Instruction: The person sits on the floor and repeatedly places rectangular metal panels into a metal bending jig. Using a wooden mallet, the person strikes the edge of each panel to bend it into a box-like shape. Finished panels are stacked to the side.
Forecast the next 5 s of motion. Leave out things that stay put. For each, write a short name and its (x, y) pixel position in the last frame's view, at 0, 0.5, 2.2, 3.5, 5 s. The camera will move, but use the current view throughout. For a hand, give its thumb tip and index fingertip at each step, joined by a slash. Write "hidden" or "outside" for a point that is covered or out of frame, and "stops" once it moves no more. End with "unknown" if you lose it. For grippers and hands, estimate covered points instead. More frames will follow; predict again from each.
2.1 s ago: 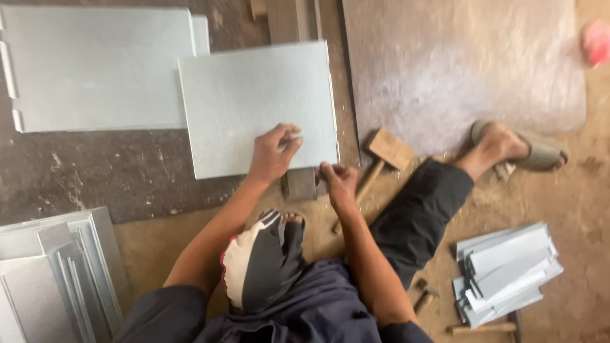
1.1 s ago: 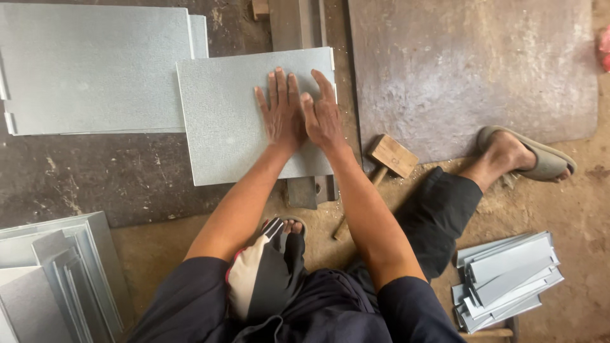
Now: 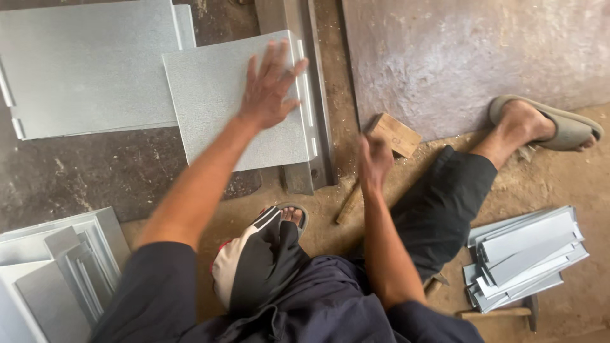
wooden mallet: (386, 147) (383, 147) (346, 142) (369, 83) (355, 38)
left hand: (299, 101)/(306, 62) (279, 126)/(307, 100) unknown
right hand: (354, 137)/(359, 134) (369, 189)/(365, 203) (342, 199)/(344, 210) (334, 155)/(338, 171) (347, 115)/(337, 136)

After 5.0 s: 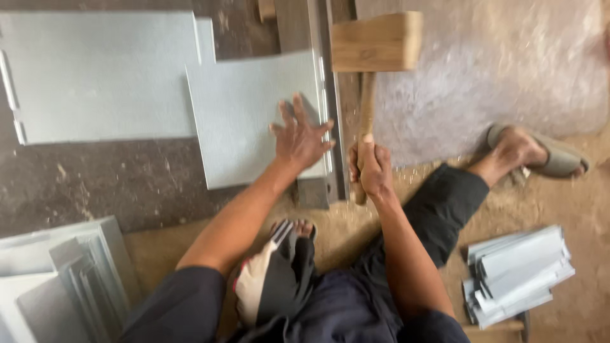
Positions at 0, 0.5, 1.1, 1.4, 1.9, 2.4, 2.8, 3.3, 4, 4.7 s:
galvanized metal panel: (259, 120) (275, 118) (279, 114) (281, 114) (286, 117) (291, 118) (297, 119) (295, 123) (280, 131) outside
wooden mallet: (374, 62) (391, 92) (402, 77) (383, 72) (371, 94) (394, 114) (367, 139) (369, 166) (395, 164) (395, 164)
left hand: (335, 145)/(329, 125) (328, 147)/(322, 132) (325, 144)/(322, 128) (324, 145)/(322, 129) (326, 145)/(323, 129) (303, 160)/(302, 103) (304, 160)/(305, 103) (303, 160)/(304, 103) (259, 158)/(276, 144) outside
right hand: (364, 133)/(352, 152) (365, 149)/(351, 166) (363, 132)/(352, 148) (359, 129)/(349, 146) (354, 147)/(345, 166) (364, 166)/(351, 186) (361, 189)/(351, 210) (362, 213)/(352, 235) (380, 196)/(385, 199) (368, 201)/(366, 204)

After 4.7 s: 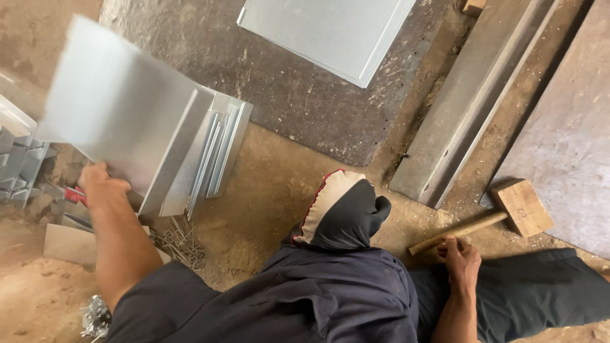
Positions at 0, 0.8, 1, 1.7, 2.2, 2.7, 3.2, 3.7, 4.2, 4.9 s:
galvanized metal panel: (124, 112) (177, 146) stops
galvanized metal panel: (324, 27) (324, 27) (317, 6) (376, 68) (410, 101) (398, 118) (405, 101) stops
left hand: (98, 153)/(99, 156) (316, 85)/(314, 67) (363, 73)/(368, 53) (375, 130)/(381, 108) (353, 141)/(355, 144) (357, 147)/(356, 150) (363, 158)/(368, 164) (411, 161)/(416, 158) (484, 136)/(478, 92) (470, 132)/(468, 92)
right hand: (450, 236)/(445, 239) (457, 240)/(450, 242) (460, 254)/(453, 253) (408, 150)/(395, 154) (453, 177)/(451, 182) (461, 181)/(443, 189) (449, 181)/(443, 181) (447, 185)/(442, 185) (445, 186)/(440, 189) (465, 133)/(469, 127)

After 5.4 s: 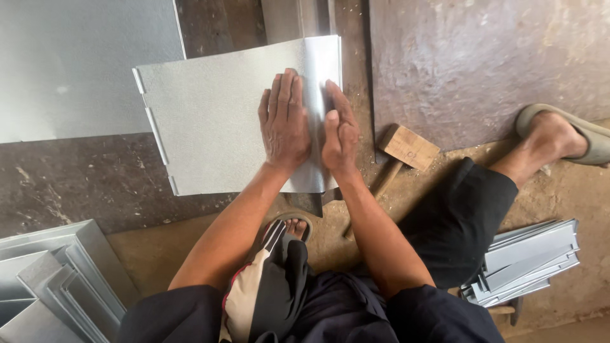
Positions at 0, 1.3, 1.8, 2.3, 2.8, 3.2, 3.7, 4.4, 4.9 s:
wooden mallet: (401, 158) (356, 186) (359, 176) (364, 188) (346, 158) (411, 149) (358, 108) (418, 86) (363, 61)
right hand: (331, 111)/(329, 84) (353, 255)/(352, 250) (358, 259)/(357, 258) (362, 265)/(360, 267) (354, 236)/(356, 242) (367, 248)/(357, 248) (359, 207)/(360, 212) (369, 203)/(363, 207) (351, 168)/(355, 173)

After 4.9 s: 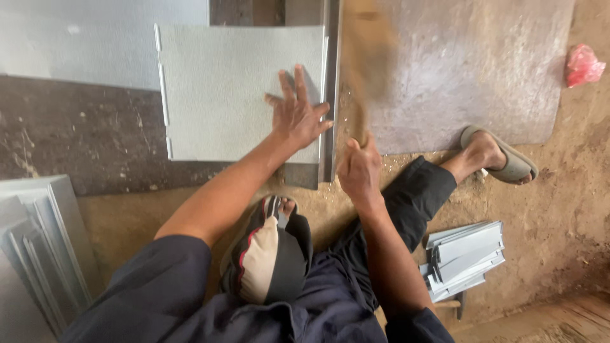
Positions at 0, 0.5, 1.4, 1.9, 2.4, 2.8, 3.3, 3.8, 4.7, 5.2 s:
galvanized metal panel: (242, 93) (244, 95) (249, 97) (250, 95) (250, 94) (247, 92) (249, 95) (253, 100) (248, 105) (255, 73)
wooden mallet: (366, 59) (396, 44) (403, 86) (403, 69) (391, 88) (357, 97) (387, 124) (377, 152) (373, 146) (373, 146)
left hand: (331, 125)/(324, 111) (331, 125)/(323, 110) (318, 110)/(290, 64) (316, 111)/(289, 64) (315, 111)/(287, 66) (316, 112)/(290, 62) (292, 137)/(297, 77) (293, 137)/(299, 76) (266, 62)/(254, 41) (201, 127)/(198, 111)
right hand: (350, 142)/(350, 151) (358, 121)/(354, 137) (354, 140)/(340, 156) (362, 124)/(345, 138) (355, 142)/(339, 154) (351, 155)/(337, 176) (347, 179)/(334, 195) (340, 203)/(332, 220) (355, 196)/(356, 192) (348, 171)/(331, 171)

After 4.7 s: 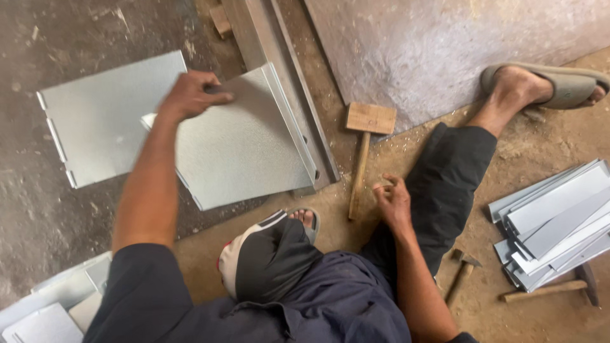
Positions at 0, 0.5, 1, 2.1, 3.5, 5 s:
galvanized metal panel: (234, 141) (225, 115) (252, 140) (248, 128) (234, 133) hidden
wooden mallet: (369, 131) (369, 131) (369, 131) (369, 131) (369, 131) (328, 163)
left hand: (232, 102)/(218, 92) (199, 172)/(195, 161) (243, 185)/(250, 184) (294, 117)/(275, 96) (284, 116)/(267, 94) unknown
right hand: (378, 186)/(380, 182) (352, 164)/(340, 170) (322, 158)/(318, 161) (323, 157)/(321, 162) (292, 101)/(283, 87) (352, 222)/(353, 219)

